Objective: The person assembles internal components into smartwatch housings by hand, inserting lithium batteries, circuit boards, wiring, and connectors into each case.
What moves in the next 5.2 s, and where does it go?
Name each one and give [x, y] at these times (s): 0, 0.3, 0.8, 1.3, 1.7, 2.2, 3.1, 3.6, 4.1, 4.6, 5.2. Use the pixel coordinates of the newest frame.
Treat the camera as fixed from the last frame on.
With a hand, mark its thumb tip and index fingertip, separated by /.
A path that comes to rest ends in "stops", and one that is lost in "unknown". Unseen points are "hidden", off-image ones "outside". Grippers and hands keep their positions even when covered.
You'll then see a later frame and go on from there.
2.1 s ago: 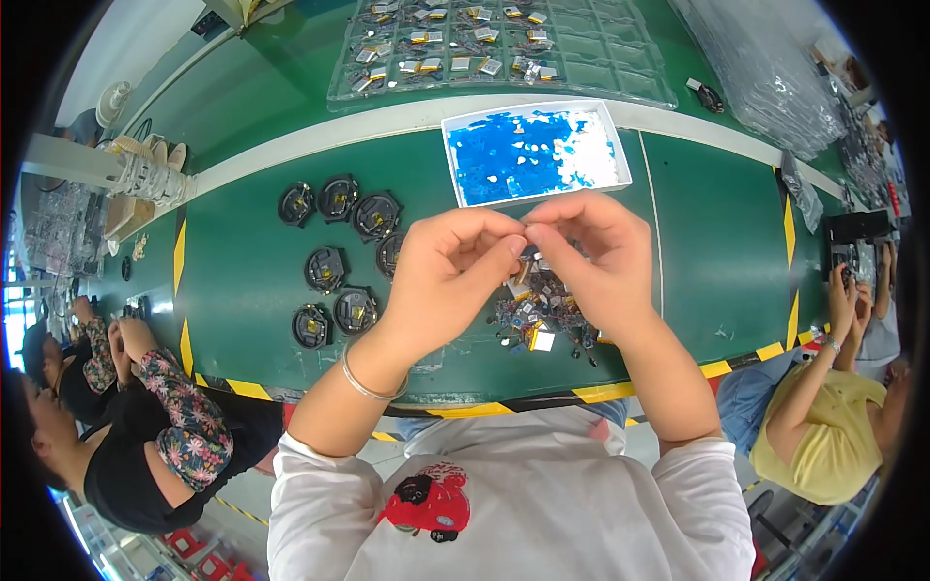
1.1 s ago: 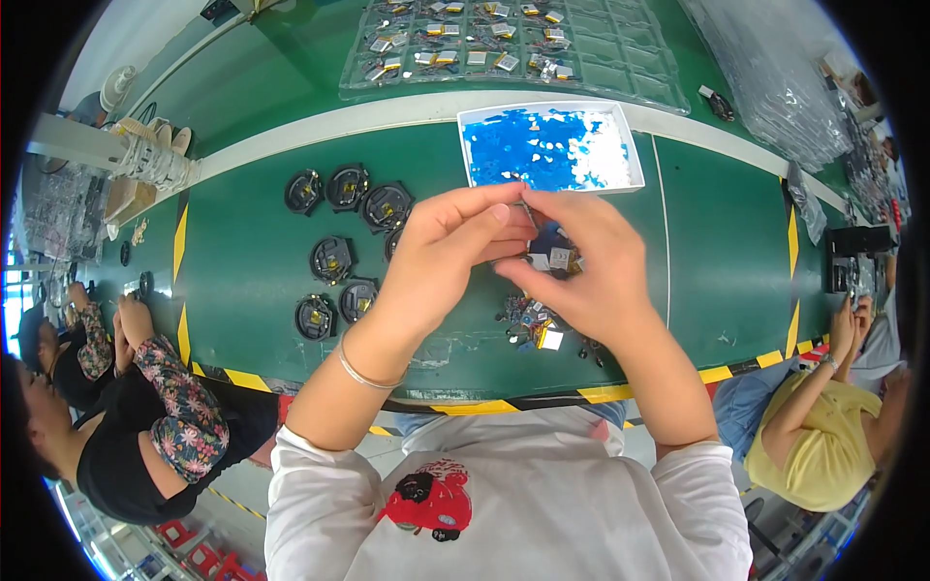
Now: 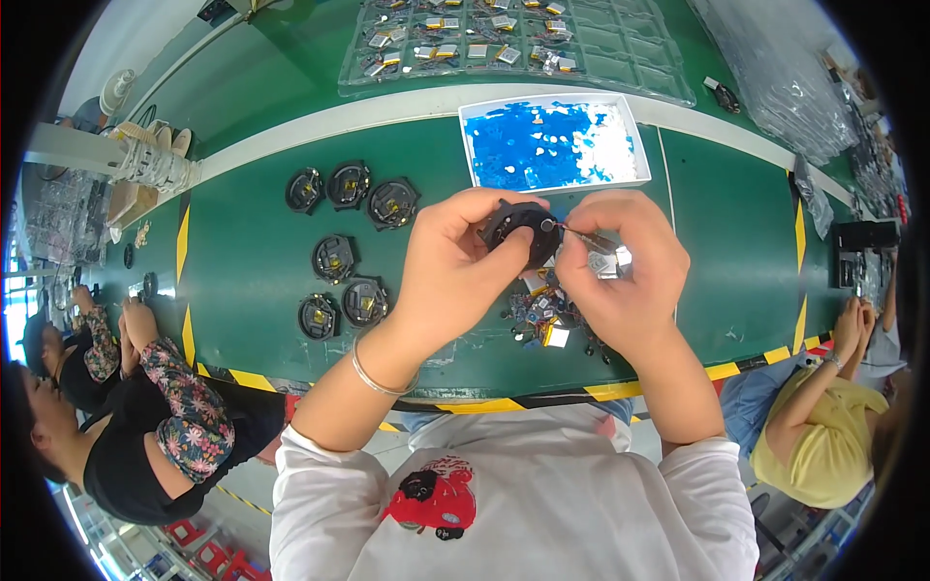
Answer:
black round watch housing: [523, 235] [519, 239] [514, 242] [510, 241] [510, 238] [512, 241] [501, 239] [504, 276] [518, 272] [539, 259] [502, 254]
circuit board with wired battery: [606, 257] [586, 268] [585, 269] [569, 269] [593, 268] [577, 265] [558, 231] [536, 216] [530, 217] [550, 210] [491, 201]
left hand: [527, 238]/[543, 210] [521, 246]/[543, 209] [517, 245]/[524, 217] [523, 244]/[536, 214] [518, 239]/[537, 212] [519, 249]/[531, 221] [510, 224]/[526, 219] [544, 251]/[546, 258] [524, 255]/[552, 242] [534, 236]/[555, 223] [507, 219]/[493, 225]
right hand: [572, 235]/[582, 222] [556, 242]/[564, 233] [556, 247]/[562, 235] [554, 245]/[557, 239] [561, 253]/[568, 241] [554, 247]/[558, 236] [563, 231]/[558, 223] [569, 235]/[556, 193] [580, 241]/[580, 222] [587, 237]/[594, 217] [530, 222]/[532, 213]

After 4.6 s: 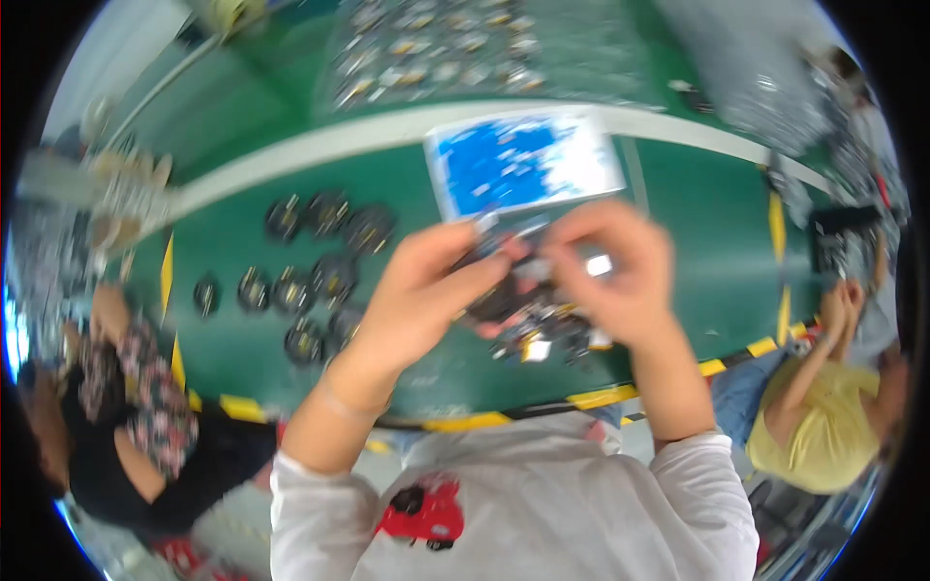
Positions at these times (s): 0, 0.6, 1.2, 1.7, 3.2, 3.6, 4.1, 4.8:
black round watch housing: [497, 288] [490, 299] [496, 256] [495, 275] [497, 293] [492, 302] [631, 272] [738, 247]
circuit board with wired battery: [509, 237] [563, 287] [527, 223] [519, 236] hidden hidden hidden [749, 233]
left hand: [495, 263]/[515, 247] [468, 249]/[456, 256] [482, 259]/[486, 226] [487, 274]/[502, 236] [455, 252]/[466, 233] [451, 257]/[461, 237] [482, 295]/[484, 276] [436, 233]/[436, 220]
right hand: [546, 258]/[550, 239] [490, 249]/[492, 240] [536, 251]/[540, 231] [517, 270]/[519, 258] [453, 238]/[463, 231] [456, 248]/[459, 240] [681, 182]/[690, 175] [489, 273]/[482, 252]

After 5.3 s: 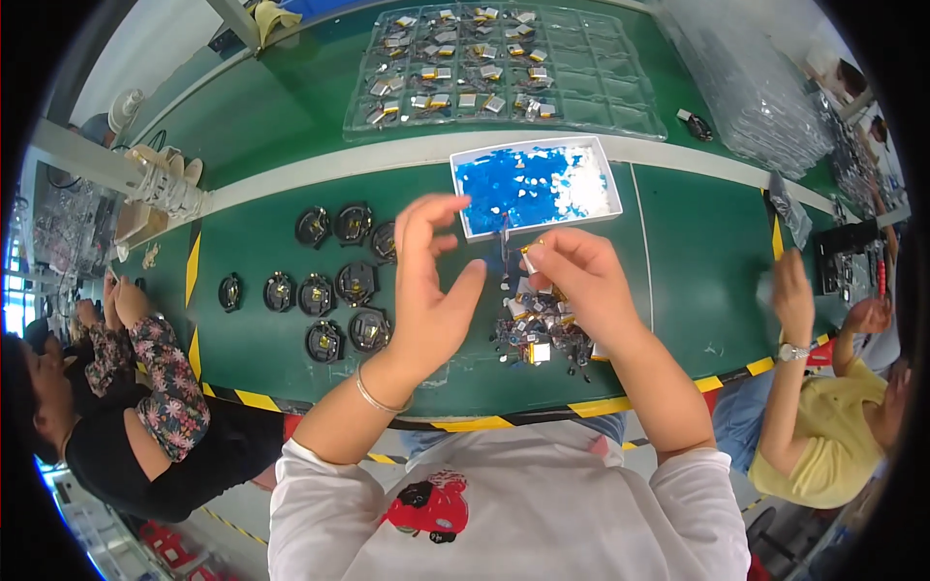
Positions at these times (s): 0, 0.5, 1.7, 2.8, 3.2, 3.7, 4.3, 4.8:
black round watch housing: [385, 240] [385, 240] [385, 240] [429, 241] [445, 242] [504, 264] [512, 266] [500, 262]
circuit board with wired battery: [517, 257] [505, 265] [529, 281] [553, 257] [580, 268] [574, 285] [572, 283] [562, 293]
left hand: [476, 257]/[468, 208] [501, 265]/[507, 258] [514, 283]/[521, 271] [433, 247]/[426, 220] [440, 253]/[445, 236] [510, 268]/[513, 239] [516, 271]/[525, 245] [511, 261]/[518, 241]
right hand: [533, 252]/[526, 260] [548, 269]/[552, 263] [536, 270]/[530, 257] [563, 254]/[563, 243] [557, 256]/[562, 249] [546, 277]/[556, 267] [542, 274]/[554, 269] [533, 277]/[542, 269]

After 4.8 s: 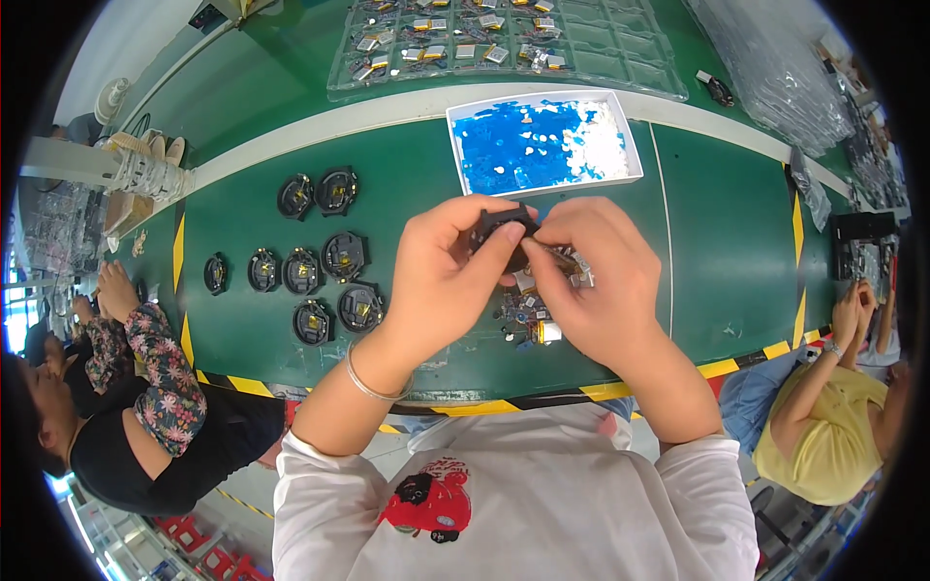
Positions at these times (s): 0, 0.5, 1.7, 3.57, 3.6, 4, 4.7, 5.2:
black round watch housing: [503, 237] [498, 242] [493, 271] [485, 266] [483, 266] [669, 202] [793, 236] hidden
circuit board with wired battery: [575, 269] [558, 225] [505, 210] [506, 213] [506, 213] [656, 199] [797, 214] hidden
circuit board with wired battery: hidden hidden hidden hidden hidden hidden [527, 253] [514, 220]
left hand: [516, 231]/[523, 208] [498, 220]/[516, 212] [511, 229]/[519, 222] [511, 238]/[527, 221] [510, 237]/[525, 223] [524, 255]/[524, 239] [527, 272]/[516, 249] [501, 229]/[496, 207]
right hand: [542, 249]/[552, 241] [546, 237]/[548, 227] [540, 248]/[542, 246] [552, 235]/[555, 205] [554, 230]/[557, 194] [699, 175]/[696, 175] [541, 265]/[522, 221] [511, 289]/[514, 242]

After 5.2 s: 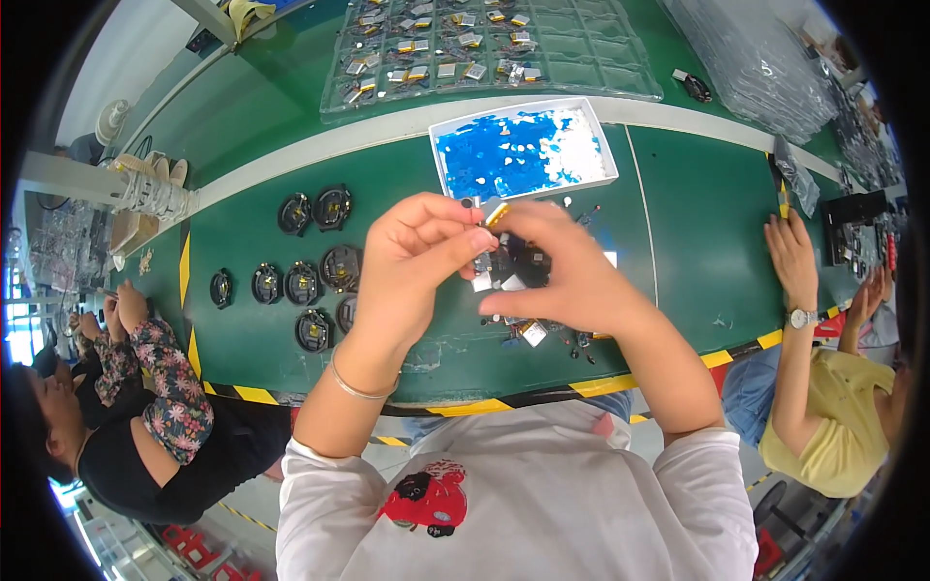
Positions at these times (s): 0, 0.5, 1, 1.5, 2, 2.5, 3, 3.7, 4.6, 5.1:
black round watch housing: [333, 208] [333, 208] [333, 208] [333, 208] [333, 208] [333, 208] [333, 208] [333, 208] [333, 208] [415, 260]
circuit board with wired battery: [488, 225] [481, 242] [474, 256] [502, 265] [499, 268] [498, 270] [460, 246] hidden [527, 246] [556, 247]
left hand: [477, 234]/[471, 215] [451, 221]/[448, 205] [471, 222]/[479, 228] [501, 250]/[508, 250] [499, 251]/[505, 249] [501, 251]/[504, 253] [446, 206]/[454, 211] unknown
right hand: [492, 290]/[493, 246] [487, 279]/[491, 263] [547, 258]/[543, 236] [518, 244]/[506, 229] [528, 230]/[521, 216] [580, 177]/[575, 151] [534, 240]/[522, 223] [539, 225]/[550, 221] [535, 230]/[534, 215] [561, 230]/[560, 219]

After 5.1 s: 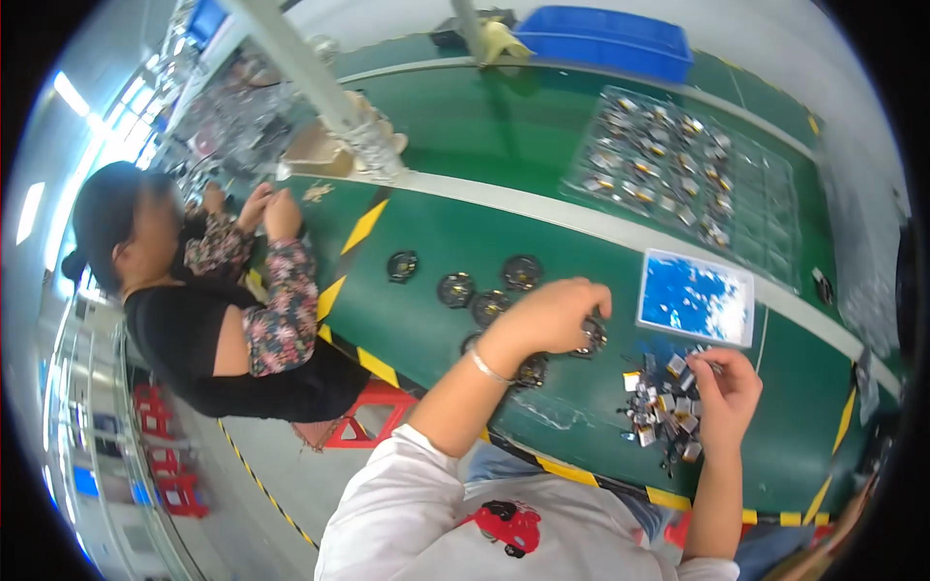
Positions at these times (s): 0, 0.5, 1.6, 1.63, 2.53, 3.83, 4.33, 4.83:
black round watch housing: [586, 336] [650, 318] [665, 344] [665, 344] [658, 345] [645, 352] [643, 348] [661, 351]
circuit board with wired battery: [689, 373] [700, 365] [683, 380] [681, 379] [678, 353] [651, 321] [645, 316] [676, 329]
left hand: [582, 333]/[599, 308] [654, 319]/[663, 299] [648, 355]/[668, 333] [648, 355]/[668, 333] [645, 344]/[656, 341] [652, 341]/[657, 335] [650, 328]/[653, 326] [655, 346]/[674, 330]
right hand: [697, 363]/[701, 354] [702, 362]/[703, 355] [675, 364]/[681, 356] [673, 363]/[679, 355] [676, 363]/[682, 347] [672, 348]/[675, 346] [668, 353]/[670, 337] [668, 365]/[677, 353]

